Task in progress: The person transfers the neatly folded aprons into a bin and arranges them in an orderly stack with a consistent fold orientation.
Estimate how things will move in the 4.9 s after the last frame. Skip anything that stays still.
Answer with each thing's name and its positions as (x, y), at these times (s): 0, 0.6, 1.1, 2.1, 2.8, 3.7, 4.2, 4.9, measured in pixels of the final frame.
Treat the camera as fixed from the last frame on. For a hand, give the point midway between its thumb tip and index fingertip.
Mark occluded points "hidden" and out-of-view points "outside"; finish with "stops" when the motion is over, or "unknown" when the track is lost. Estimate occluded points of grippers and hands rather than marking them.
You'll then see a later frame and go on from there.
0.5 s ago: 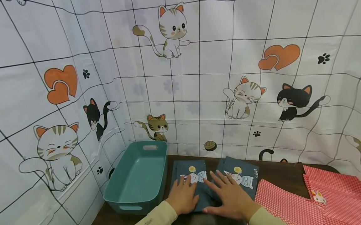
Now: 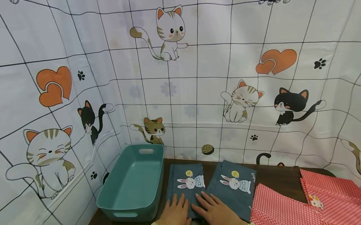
left hand: (191, 212) (191, 213) (191, 213) (191, 213) (191, 207) (182, 195) stops
right hand: (195, 218) (195, 220) (193, 220) (192, 217) (196, 203) (197, 200) stops

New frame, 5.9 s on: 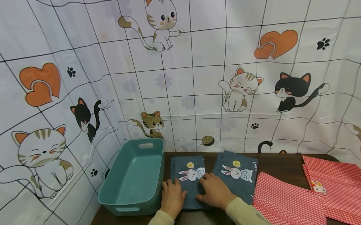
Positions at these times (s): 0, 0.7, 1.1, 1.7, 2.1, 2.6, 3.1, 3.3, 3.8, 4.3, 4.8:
left hand: (183, 187) (183, 187) (182, 186) (182, 186) (182, 185) (182, 186) (180, 182) (179, 177) (177, 174) stops
right hand: (200, 190) (202, 187) (202, 187) (202, 186) (202, 184) (202, 181) (200, 179) stops

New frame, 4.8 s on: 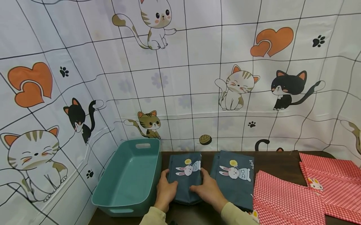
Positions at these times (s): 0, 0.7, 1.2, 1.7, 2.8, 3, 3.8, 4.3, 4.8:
folded dark blue rabbit apron: (185, 177) (186, 177) (186, 178) (185, 178) (186, 177) (187, 176) (189, 172) stops

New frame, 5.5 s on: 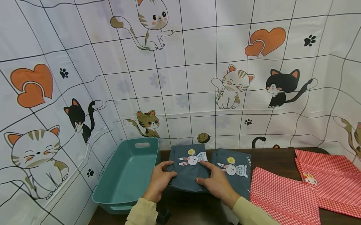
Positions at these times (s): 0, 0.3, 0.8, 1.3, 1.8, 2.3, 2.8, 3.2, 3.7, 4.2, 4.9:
folded dark blue rabbit apron: (188, 167) (188, 166) (186, 165) (184, 164) (181, 164) (177, 162) (174, 163) (174, 163) (171, 162) (161, 162) (146, 163)
left hand: (176, 167) (175, 166) (174, 165) (172, 164) (169, 163) (165, 162) (161, 162) (160, 162) (157, 161) (147, 161) (131, 163)
right hand: (200, 169) (199, 168) (198, 167) (196, 166) (193, 166) (190, 165) (186, 166) (185, 165) (182, 165) (171, 165) (158, 168)

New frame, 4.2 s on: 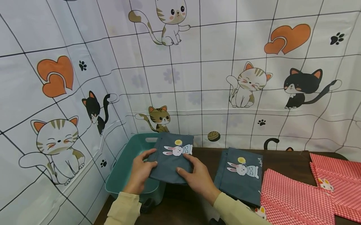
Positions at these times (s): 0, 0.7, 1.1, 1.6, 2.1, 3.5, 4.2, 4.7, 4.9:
folded dark blue rabbit apron: (172, 157) (158, 158) (152, 158) (148, 157) (143, 158) (137, 160) stops
left hand: (158, 155) (143, 156) (136, 157) (132, 157) (127, 158) (123, 161) stops
right hand: (182, 161) (169, 163) (162, 164) (160, 165) (154, 168) (150, 169) stops

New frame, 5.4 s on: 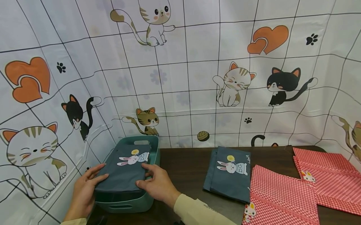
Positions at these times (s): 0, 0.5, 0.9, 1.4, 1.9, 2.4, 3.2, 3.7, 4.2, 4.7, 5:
folded dark blue rabbit apron: (125, 167) (124, 167) (125, 167) (125, 168) (125, 172) (132, 178) stops
folded dark blue rabbit apron: (228, 173) (228, 173) (228, 173) (228, 173) (228, 173) (228, 173) (228, 173) (229, 173) (228, 173) (214, 177) (206, 180)
left hand: (111, 165) (110, 166) (110, 166) (110, 166) (99, 165) (140, 166) (164, 183) (164, 185) stops
right hand: (140, 173) (140, 173) (140, 173) (140, 173) (140, 168) (163, 170) (227, 163) (237, 171) (235, 173) (222, 178) (215, 180)

